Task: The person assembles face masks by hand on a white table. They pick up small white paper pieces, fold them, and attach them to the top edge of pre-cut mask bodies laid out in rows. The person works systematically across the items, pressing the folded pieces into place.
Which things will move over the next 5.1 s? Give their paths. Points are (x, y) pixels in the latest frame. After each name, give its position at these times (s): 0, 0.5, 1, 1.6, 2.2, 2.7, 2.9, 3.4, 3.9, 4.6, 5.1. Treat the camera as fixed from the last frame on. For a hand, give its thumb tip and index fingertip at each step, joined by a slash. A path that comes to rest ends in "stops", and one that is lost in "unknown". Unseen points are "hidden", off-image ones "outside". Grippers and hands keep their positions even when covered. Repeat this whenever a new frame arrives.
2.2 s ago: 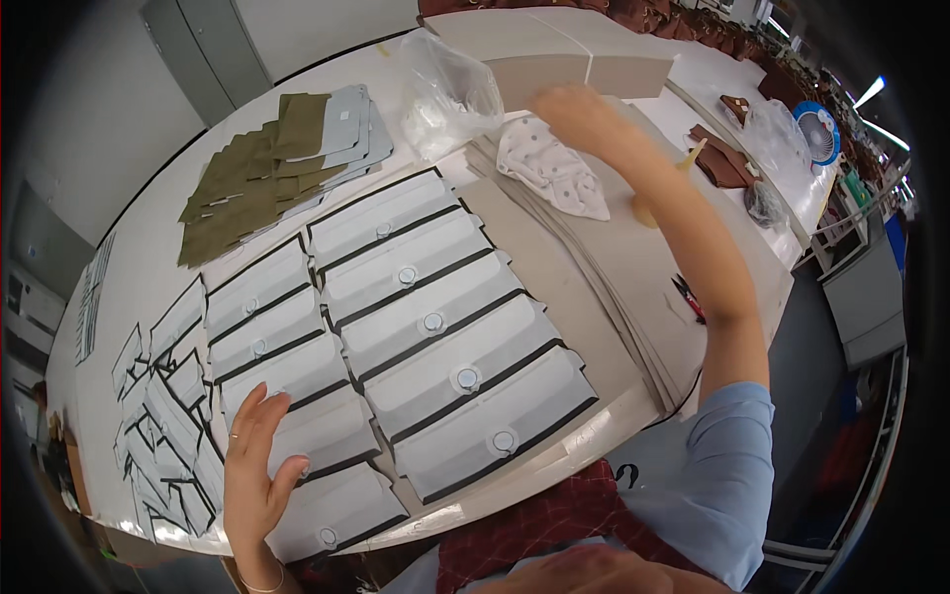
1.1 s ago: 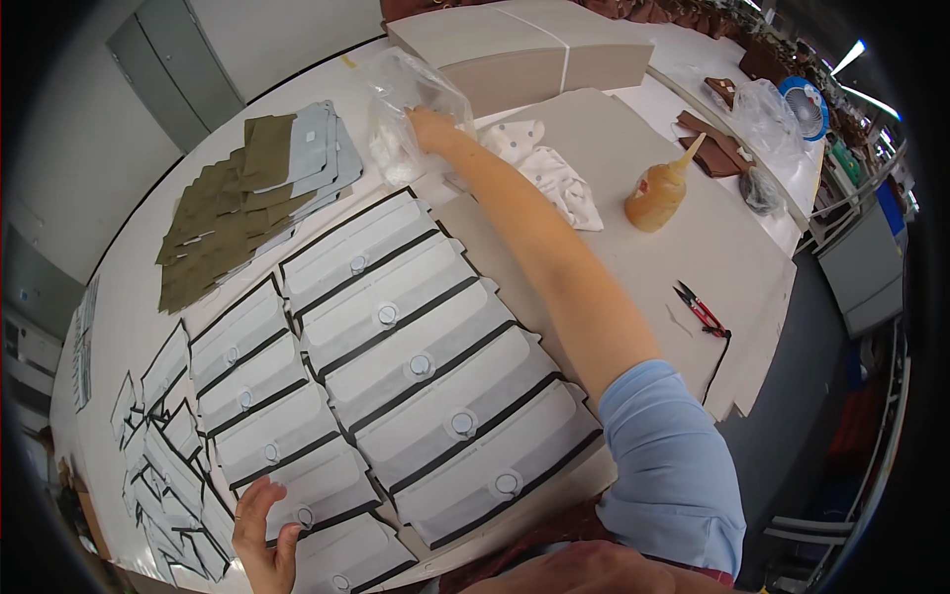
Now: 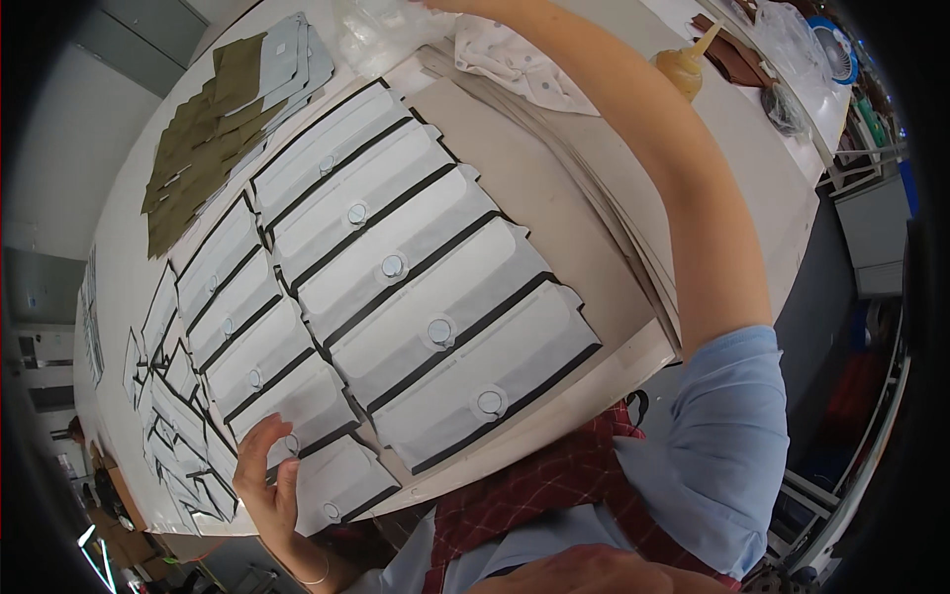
bunch of white paper strips: hidden (541, 135) (557, 120) (542, 125) (431, 146) (329, 383) (330, 405) (336, 450) (366, 463) (458, 491) (470, 479)
left hand: (298, 455)/(277, 424) (348, 468)/(321, 431) (478, 246)/(466, 187) (518, 114)/(511, 110) (407, 144)/(411, 142) (338, 384)/(355, 372) (335, 410)/(351, 397) (344, 445)/(349, 429) (369, 461)/(372, 450) (440, 491)/(434, 486) (450, 482)/(444, 480)
right hand: outside (553, 138)/(549, 126) (564, 132)/(556, 111) (563, 155)/(551, 121) (473, 151)/(467, 118) (318, 373)/(318, 349) (332, 399)/(338, 380) (361, 456)/(361, 443) (396, 437)/(401, 419) (424, 417)/(433, 402) (427, 414)/(408, 398)

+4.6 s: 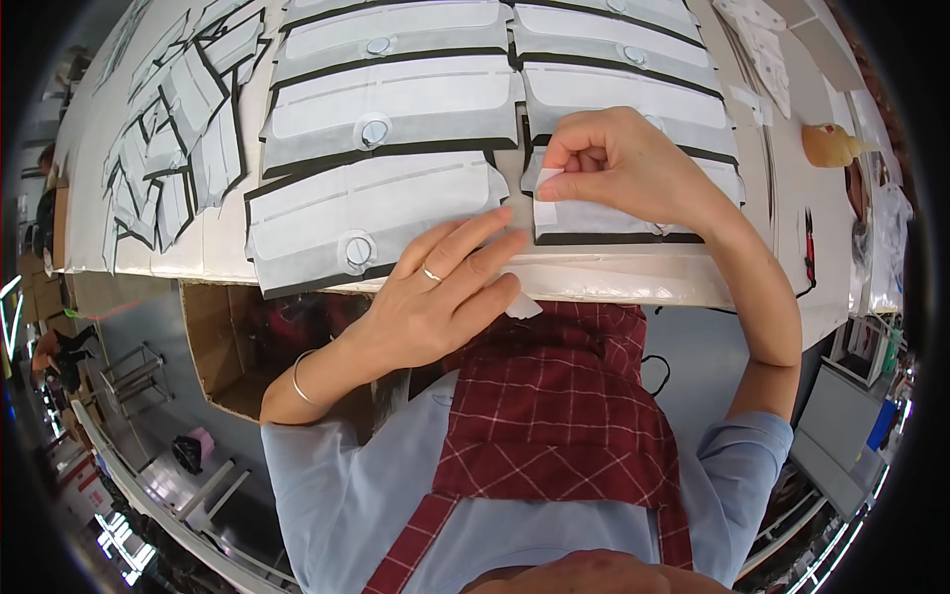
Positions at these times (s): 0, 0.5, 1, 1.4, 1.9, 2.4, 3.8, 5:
bunch of white paper strips: (521, 306) (543, 299) (498, 231) (478, 217) (446, 220) (463, 312) hidden (500, 150)
left hand: (493, 297)/(497, 285) (513, 292)/(510, 285) (490, 247)/(490, 235) (488, 230)/(488, 227) (446, 222)/(456, 213) (447, 298)/(439, 289) (461, 281)/(455, 274) (474, 152)/(486, 140)
right hand: (547, 195)/(568, 185) (559, 191)/(553, 161) (581, 204)/(544, 176) (500, 207)/(502, 193) (466, 197)/(467, 189) (482, 197)/(477, 179) (551, 207)/(495, 184) (545, 92)/(537, 82)

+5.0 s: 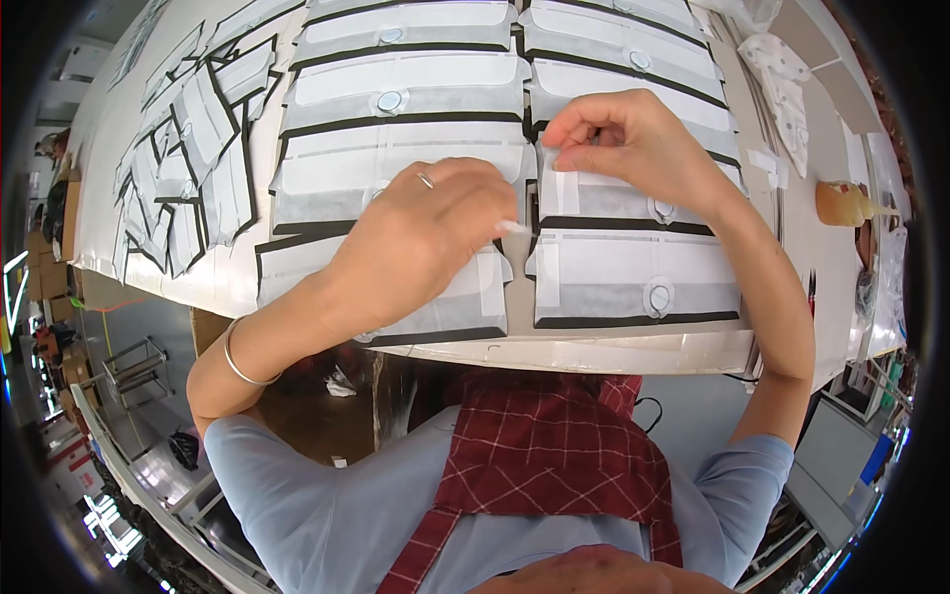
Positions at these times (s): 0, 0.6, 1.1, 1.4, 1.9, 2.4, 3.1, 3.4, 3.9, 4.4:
bunch of white paper strips: (512, 229) (517, 236) (521, 242) (462, 210) hidden hidden (495, 142) (506, 217) (509, 207) (544, 172)
white paper strip: (566, 186) (553, 177) (548, 187) stops
white paper strip: hidden hidden hidden (524, 195) (511, 176) (509, 178) stops
white paper strip: hidden hidden hidden hidden hidden hidden (525, 153) (551, 113) (540, 97) (540, 94)
left hand: (486, 228)/(499, 218) (505, 264)/(511, 250) (475, 242)/(492, 234) (433, 215)/(440, 204) (465, 257)/(466, 248) (472, 255)/(474, 245) (497, 148)/(507, 159) (475, 210)/(478, 202) (478, 203)/(480, 191) (508, 166)/(515, 156)
right hand: (562, 162)/(555, 148) (567, 155)/(563, 136) (591, 190)/(555, 162) (529, 161)/(513, 130) (514, 153)/(515, 127) (516, 143)/(519, 120) (535, 143)/(533, 138) (554, 97)/(566, 98) (536, 83)/(554, 88) (555, 88)/(551, 75)

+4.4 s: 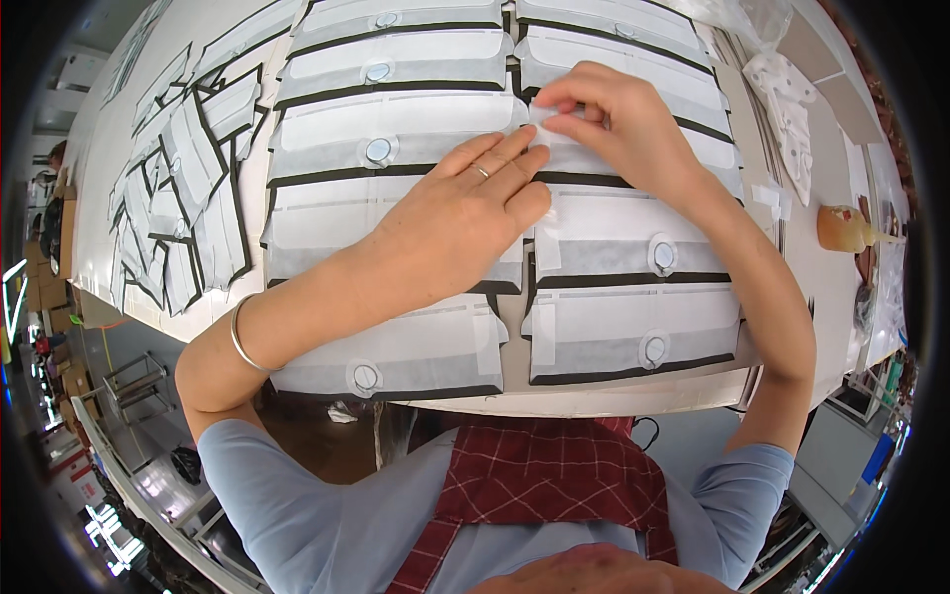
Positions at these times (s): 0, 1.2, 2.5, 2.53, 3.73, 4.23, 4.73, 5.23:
bunch of white paper strips: (546, 217) (477, 104) hidden hidden (476, 90) (501, 94) (487, 72) (472, 49)
white paper strip: hidden hidden hidden hidden (530, 112) (528, 78) stops
left hand: (509, 210)/(516, 201) (475, 117)/(472, 128) (463, 201)/(465, 195) (463, 202)/(465, 196) (486, 93)/(487, 114) (477, 100)/(488, 89) (506, 126)/(504, 121) (492, 57)/(481, 73)
right hand: (557, 123)/(552, 109) (553, 120)/(541, 110) (513, 114)/(523, 106) (514, 112)/(521, 101) (543, 97)/(556, 102) (524, 64)/(545, 61) (556, 66)/(541, 55) (527, 51)/(527, 54)

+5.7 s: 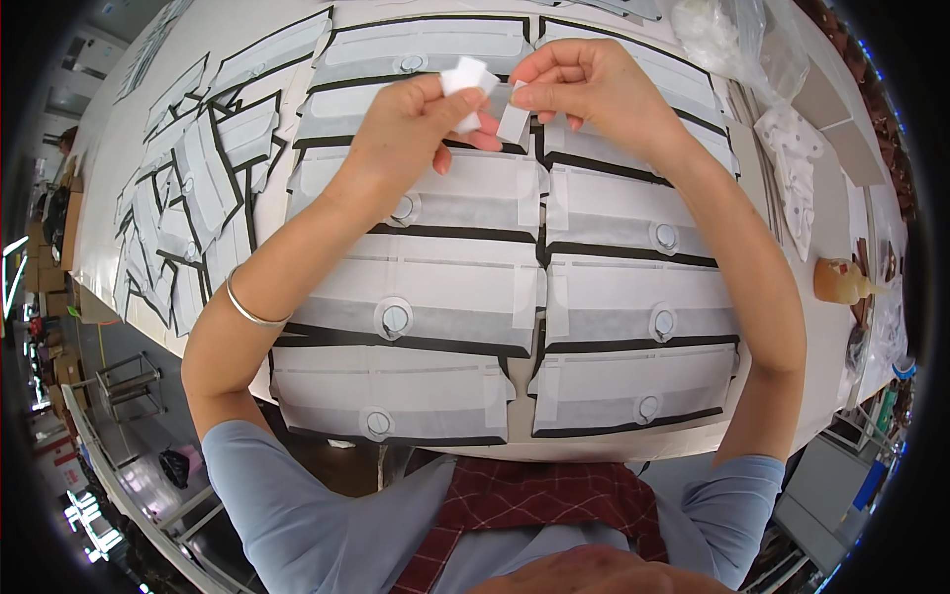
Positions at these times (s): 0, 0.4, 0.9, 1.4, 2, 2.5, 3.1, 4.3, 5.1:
bunch of white paper strips: (468, 88) (489, 129) (508, 167) (497, 86) (522, 52) (510, 37) (496, 20) (502, 72) hidden
left hand: (481, 86)/(486, 107) (475, 134)/(490, 123) (486, 170)/(486, 168) (510, 98)/(509, 110) (510, 63)/(505, 65) (519, 90)/(527, 84) (501, 28)/(493, 44) (488, 74)/(493, 65) (500, 100)/(508, 82)
right hand: (519, 97)/(520, 94) (517, 102)/(527, 103) (519, 105)/(527, 98) (518, 87)/(516, 98) (551, 49)/(571, 55) (546, 48)/(561, 52) (582, 51)/(554, 42) (510, 54)/(522, 57) (515, 44)/(531, 37)

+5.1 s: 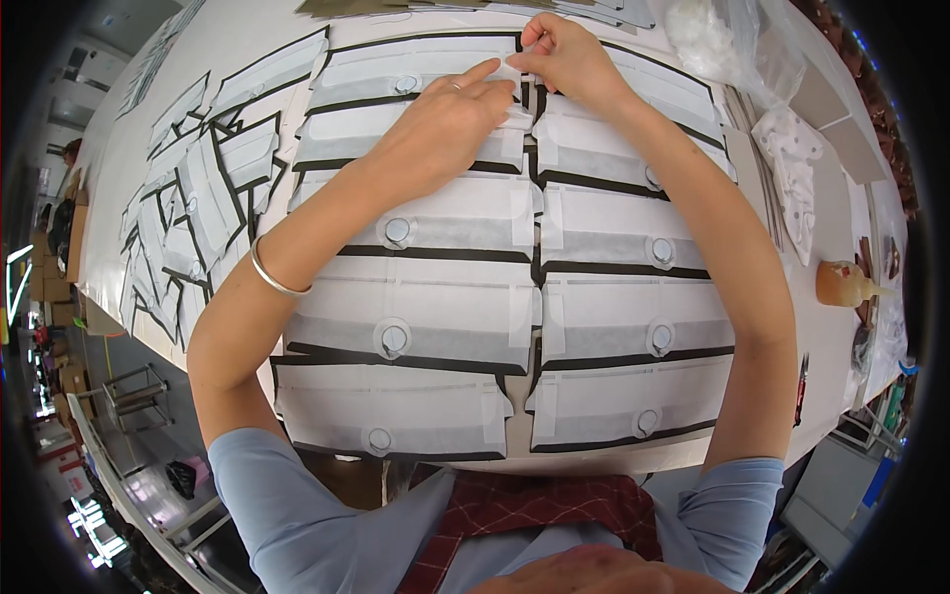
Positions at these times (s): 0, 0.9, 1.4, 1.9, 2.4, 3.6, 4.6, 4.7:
bunch of white paper strips: hidden (256, 349) (271, 375) (249, 406) (340, 443) (348, 424) (285, 364) (289, 356)
white paper strip: hidden hidden (342, 395) (330, 405) (311, 393) (315, 391) (313, 399) (313, 399)
left hand: (495, 118)/(503, 99) (260, 355)/(280, 351) (268, 381)/(283, 349) (252, 400)/(252, 397) (321, 429)/(316, 432) (328, 424)/(321, 417) (291, 369)/(295, 357) (294, 359)/(300, 348)
right hand: (510, 59)/(526, 51) (261, 356)/(281, 342) (341, 380)/(354, 372) (334, 391)/(347, 385) (313, 376)/(327, 369) (365, 375)/(330, 365) (297, 379)/(302, 360) (297, 364)/(308, 352)

